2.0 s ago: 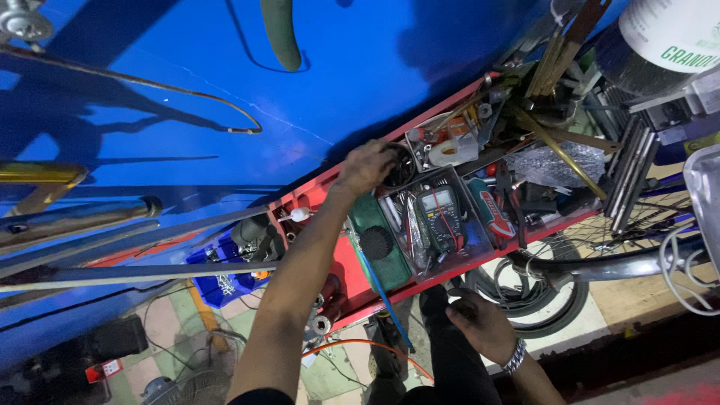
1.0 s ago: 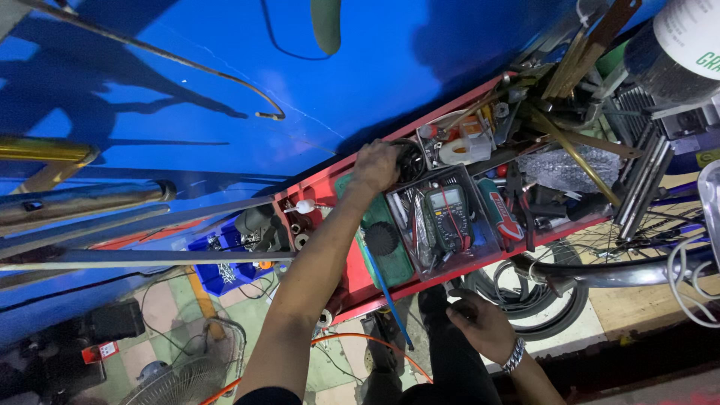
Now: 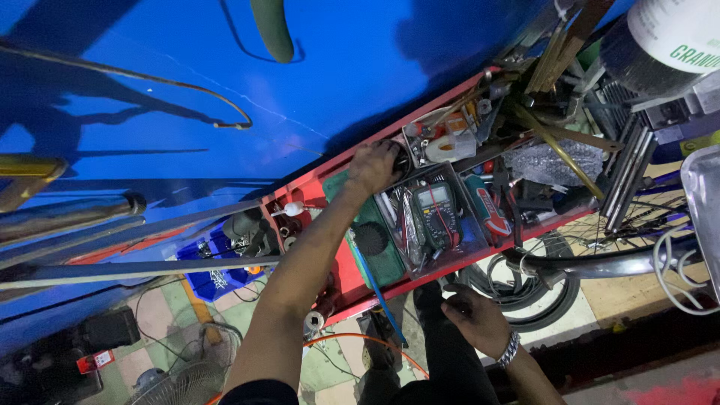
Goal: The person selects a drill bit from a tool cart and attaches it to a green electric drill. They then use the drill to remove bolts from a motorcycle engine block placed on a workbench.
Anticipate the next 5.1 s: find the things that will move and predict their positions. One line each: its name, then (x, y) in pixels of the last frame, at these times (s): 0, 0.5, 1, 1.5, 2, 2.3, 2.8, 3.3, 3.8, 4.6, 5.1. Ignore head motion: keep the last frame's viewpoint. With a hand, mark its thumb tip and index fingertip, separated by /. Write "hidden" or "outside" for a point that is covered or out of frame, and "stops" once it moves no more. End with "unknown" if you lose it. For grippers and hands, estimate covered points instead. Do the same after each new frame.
dark round drill attachment: (458, 305) (455, 299) (439, 288) (433, 294) (438, 296) (441, 291) (438, 299) (430, 345) outside outside outside
left hand: (399, 175)/(394, 146) (398, 159)/(397, 143) (354, 160)/(350, 152) (364, 166)/(361, 152) (398, 149)/(398, 143) (398, 152)/(398, 151) (400, 155)/(393, 145) (394, 341)/(397, 323) outside outside outside
right hand: (444, 306)/(445, 289) (440, 303)/(444, 283) (425, 291)/(424, 269) (420, 297)/(421, 274) (424, 298)/(429, 279) (427, 293)/(430, 278) (424, 298)/(428, 280) (423, 349)/(415, 329) outside outside outside

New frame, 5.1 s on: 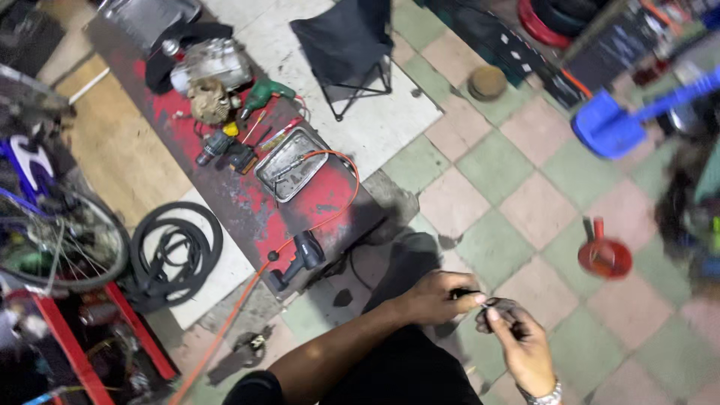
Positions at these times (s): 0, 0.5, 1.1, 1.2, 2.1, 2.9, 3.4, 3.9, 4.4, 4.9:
small wire brush drill bit: (461, 294) (418, 134) (320, 153) (312, 148) hidden (367, 94) (417, 182) (397, 154) (376, 124) (332, 136)
dark round drill attachment: (495, 317) (454, 140) (334, 75) (315, 57) outside (337, 71) (396, 150) (386, 101) (387, 65) hidden
left hand: (480, 301)/(475, 298) (427, 132)/(435, 137) (325, 142)/(325, 138) (322, 135)/(322, 133) (284, 59)/(295, 58) (366, 92)/(367, 89) (412, 182)/(421, 184) (426, 207)/(430, 214) (374, 116)/(374, 119) (335, 135)/(338, 139)
right hand: (493, 314)/(487, 308) (438, 140)/(446, 142) (328, 90)/(331, 90) (311, 71)/(314, 68) (234, 4)/(241, 8) (341, 69)/(339, 71) (402, 151)/(401, 153) (391, 102)/(390, 102) (389, 60)/(377, 70) (388, 75)/(389, 83)

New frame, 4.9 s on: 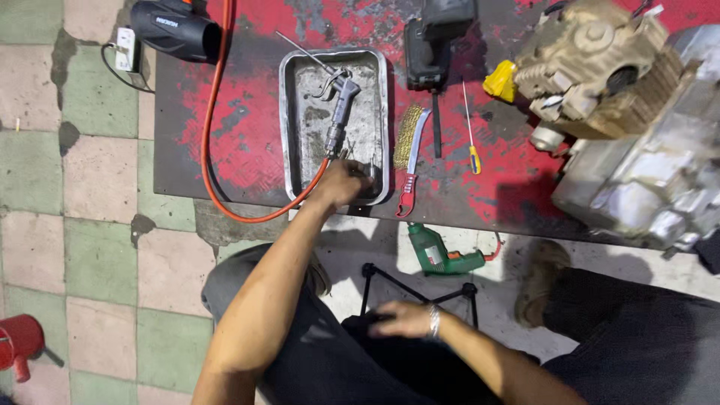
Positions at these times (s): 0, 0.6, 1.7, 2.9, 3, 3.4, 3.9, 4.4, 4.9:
green corded electric drill: (439, 254) (428, 242) (465, 260) (468, 273) (469, 257) (450, 251) (453, 262) (472, 243) (505, 233)
small wire brush drill bit: (364, 174) (341, 179) stops
left hand: (369, 180)/(365, 177) (326, 158)/(319, 153) (398, 161)/(397, 161) (443, 170)/(444, 171) (412, 153)/(426, 160) (400, 156)/(410, 156) (411, 149)/(406, 169) (428, 149)/(435, 144) (421, 151)/(410, 129)
right hand: (381, 326)/(380, 310) (412, 256)/(439, 223) (473, 274)/(455, 248) (509, 292)/(453, 250) (489, 300)/(457, 245) (459, 286)/(442, 247) (458, 279)/(441, 250) (476, 272)/(460, 228) (546, 258)/(501, 216)

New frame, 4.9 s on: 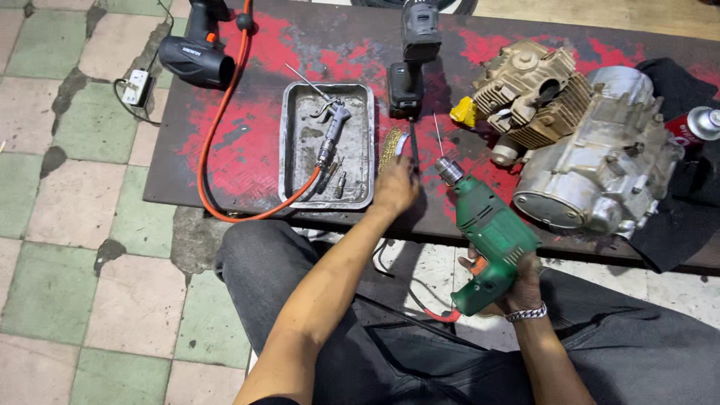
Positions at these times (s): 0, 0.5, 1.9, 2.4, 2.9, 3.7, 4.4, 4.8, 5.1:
green corded electric drill: (493, 234) (473, 234) (450, 246) (450, 248) (450, 246) (454, 245) (449, 237) stops
small wire brush drill bit: (340, 186) hidden (397, 166) (400, 168) (399, 168) (395, 170) hidden hidden hidden
left hand: (413, 180)/(404, 160) (368, 174)/(356, 163) (398, 169)/(401, 143) (399, 171)/(401, 145) (400, 172)/(400, 146) (401, 168)/(393, 150) (419, 188)/(422, 174) (419, 188)/(425, 174) (429, 195)/(434, 179)
right hand: (532, 260)/(487, 230) (507, 242)/(480, 231) (482, 249)/(451, 236) (483, 249)/(452, 235) (482, 249)/(453, 235) (475, 250)/(458, 232) (467, 262)/(440, 233) (461, 264)/(434, 241) (467, 262)/(429, 244)

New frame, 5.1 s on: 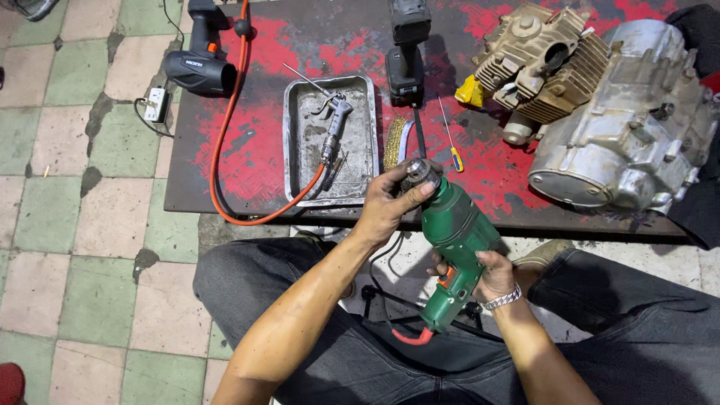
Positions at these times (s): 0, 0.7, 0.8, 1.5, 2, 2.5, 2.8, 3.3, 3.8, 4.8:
green corded electric drill: (457, 233) (459, 233) (464, 234) (455, 240) (452, 241) (456, 238) (466, 233) (464, 236) (466, 239) (433, 252)
small wire brush drill bit: hidden hidden hidden (378, 159) (371, 163) (374, 155) (389, 150) (365, 171) (368, 175) (359, 166)
left hand: (431, 188)/(437, 170) (433, 195)/(437, 165) (412, 179)/(417, 149) (369, 139)/(377, 127) (367, 147)/(370, 132) (377, 150)/(377, 139) (387, 151)/(387, 132) (377, 177)/(368, 170) (381, 183)/(370, 173) (430, 194)/(419, 210)
right hand: (483, 253)/(443, 237) (495, 244)/(450, 236) (498, 244)/(454, 234) (484, 247)/(446, 237) (482, 250)/(445, 241) (483, 250)/(448, 244) (493, 246)/(456, 238) (489, 248)/(456, 240) (490, 250)/(459, 240) (455, 286)/(419, 261)

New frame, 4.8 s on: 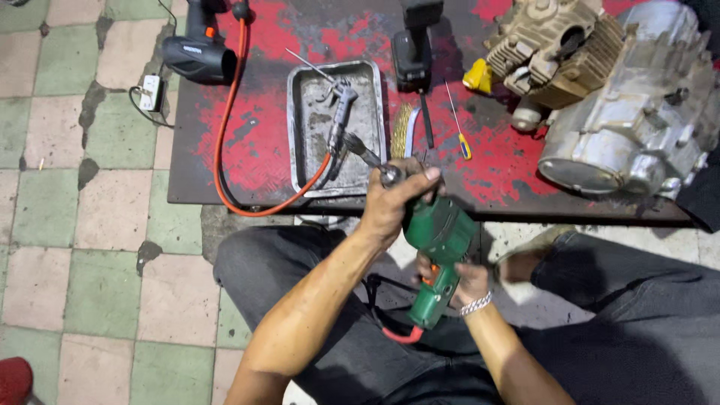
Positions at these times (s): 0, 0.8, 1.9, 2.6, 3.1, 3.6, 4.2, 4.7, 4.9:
green corded electric drill: (438, 236) (438, 244) (458, 243) (446, 238) (428, 245) (437, 257) (416, 244) stops
small wire brush drill bit: (361, 151) hidden hidden (402, 161) (381, 197) (377, 214) (358, 197) (363, 182) (362, 184)
left hand: (435, 178)/(423, 194) (454, 193)/(434, 207) (432, 142)/(442, 140) (407, 167)/(402, 152) (389, 196)/(380, 180) (450, 224)/(427, 224) (414, 179)/(406, 203) (408, 173)/(400, 195) (409, 174)/(402, 195)
right hand: (459, 269)/(422, 246) (458, 271)/(442, 278) (470, 281)/(442, 257) (461, 276)/(439, 266) (449, 279)/(431, 278) (458, 286)/(429, 284) (425, 273)/(400, 264) stops

